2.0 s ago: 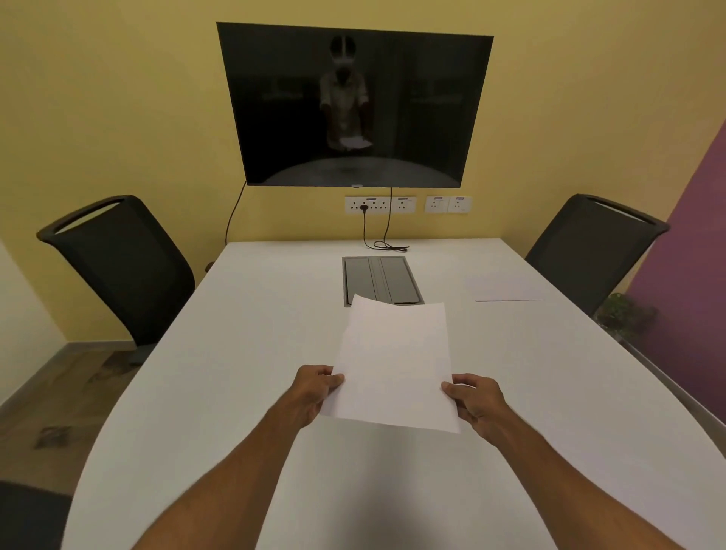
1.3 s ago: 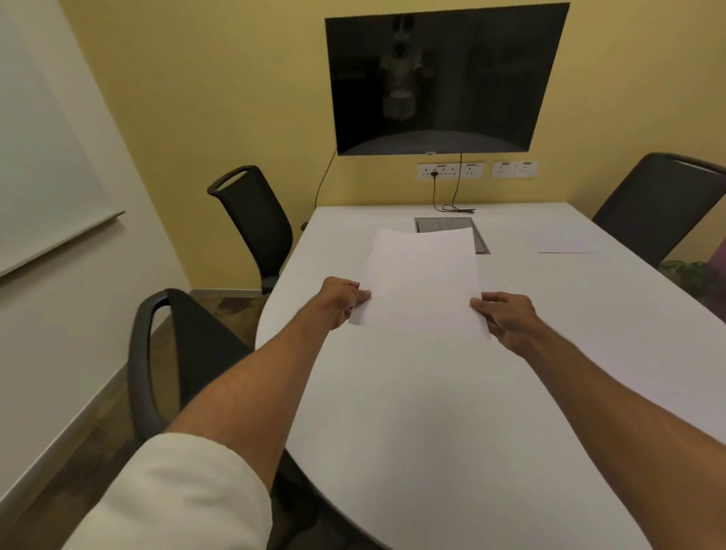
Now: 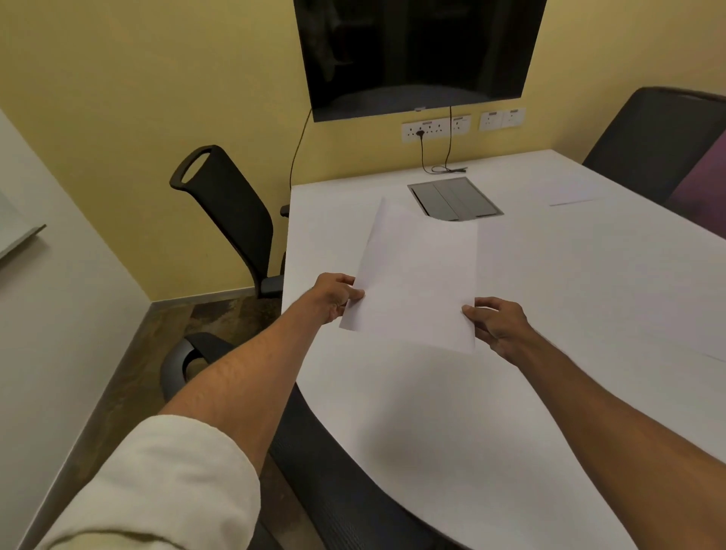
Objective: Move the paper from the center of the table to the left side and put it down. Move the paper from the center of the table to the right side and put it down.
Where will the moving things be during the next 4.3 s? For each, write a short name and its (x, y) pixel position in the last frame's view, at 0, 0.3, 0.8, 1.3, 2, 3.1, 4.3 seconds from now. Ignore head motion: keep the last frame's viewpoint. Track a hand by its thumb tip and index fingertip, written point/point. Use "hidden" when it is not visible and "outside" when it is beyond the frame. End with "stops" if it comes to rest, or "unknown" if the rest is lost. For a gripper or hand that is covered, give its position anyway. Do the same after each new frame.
white paper sheet: (417, 278) (416, 287) (426, 330) (421, 360) (420, 367) (410, 354) (410, 354)
left hand: (363, 297)/(360, 289) (363, 297)/(364, 288) (372, 333)/(374, 323) (372, 356)/(372, 344) (372, 360)/(371, 348) (377, 328)/(373, 316) (674, 319)/(610, 266)
right hand: (462, 312)/(466, 306) (452, 323)/(457, 317) (446, 369)/(453, 363) (434, 395)/(442, 390) (434, 402)/(446, 401) (444, 363)/(463, 367) (703, 358)/outside

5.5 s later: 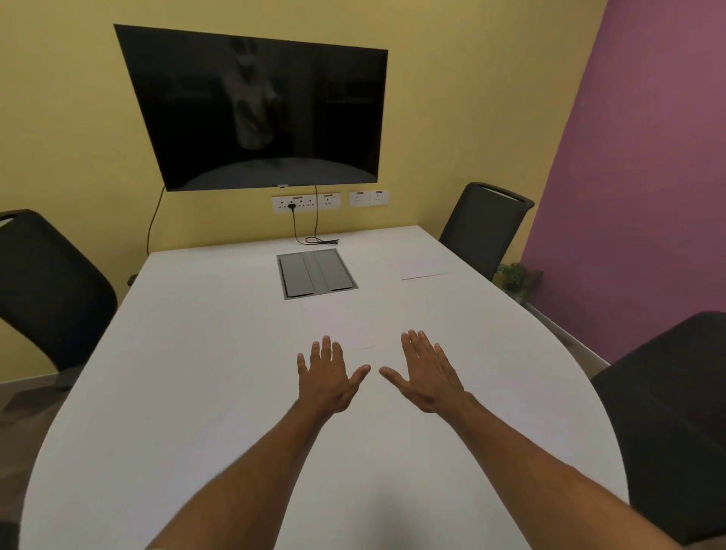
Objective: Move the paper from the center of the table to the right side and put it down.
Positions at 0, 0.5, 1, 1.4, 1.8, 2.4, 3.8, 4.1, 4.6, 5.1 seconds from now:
white paper sheet: (337, 324) (337, 324) (337, 324) (337, 324) (337, 324) (342, 337) (267, 374) (146, 429) outside outside
left hand: (367, 365)/(335, 340) (366, 360)/(332, 348) (348, 353)/(322, 345) (335, 350)/(317, 340) (332, 358)/(315, 346) (330, 365)/(317, 355) (232, 413)/(233, 412) (46, 535)/(47, 532) unknown
right hand: (385, 368)/(407, 332) (385, 353)/(398, 328) (369, 350)/(382, 331) (358, 345)/(373, 331) (351, 343)/(367, 330) (371, 344)/(373, 340) (329, 367)/(326, 360) (227, 422)/(223, 412) outside outside

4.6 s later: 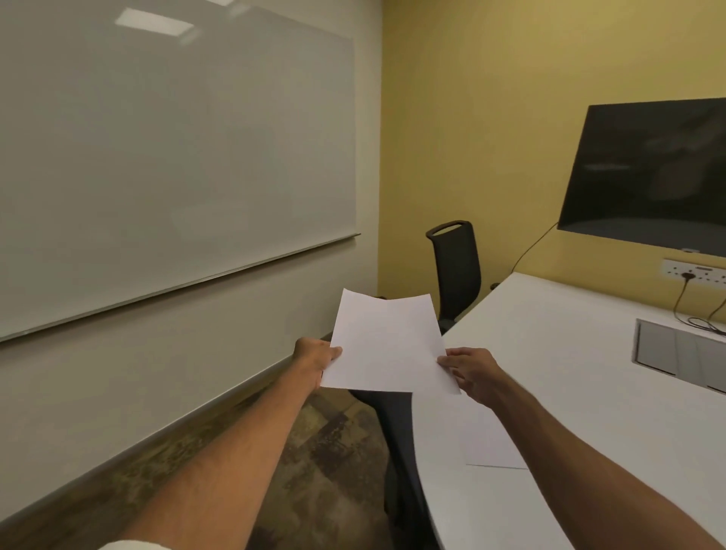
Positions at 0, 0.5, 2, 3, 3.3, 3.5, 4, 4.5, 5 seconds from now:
white paper sheet: (388, 344) (346, 307) (400, 231) (479, 219) (499, 228) (512, 238) (520, 257) (520, 278) (531, 294)
left hand: (342, 354)/(337, 355) (308, 312)/(305, 312) (377, 229)/(375, 226) (468, 217)/(469, 215) (490, 227)/(493, 227) (503, 236)/(508, 236) (515, 256)/(521, 256) (518, 279)/(524, 280) (526, 293)/(532, 296)
right hand: (438, 360)/(442, 357) (379, 311)/(382, 311) (409, 239)/(414, 239) (481, 233)/(488, 234) (497, 246)/(501, 246) (508, 257)/(511, 255) (512, 275)/(515, 274) (508, 293)/(511, 294) (516, 309)/(519, 313)

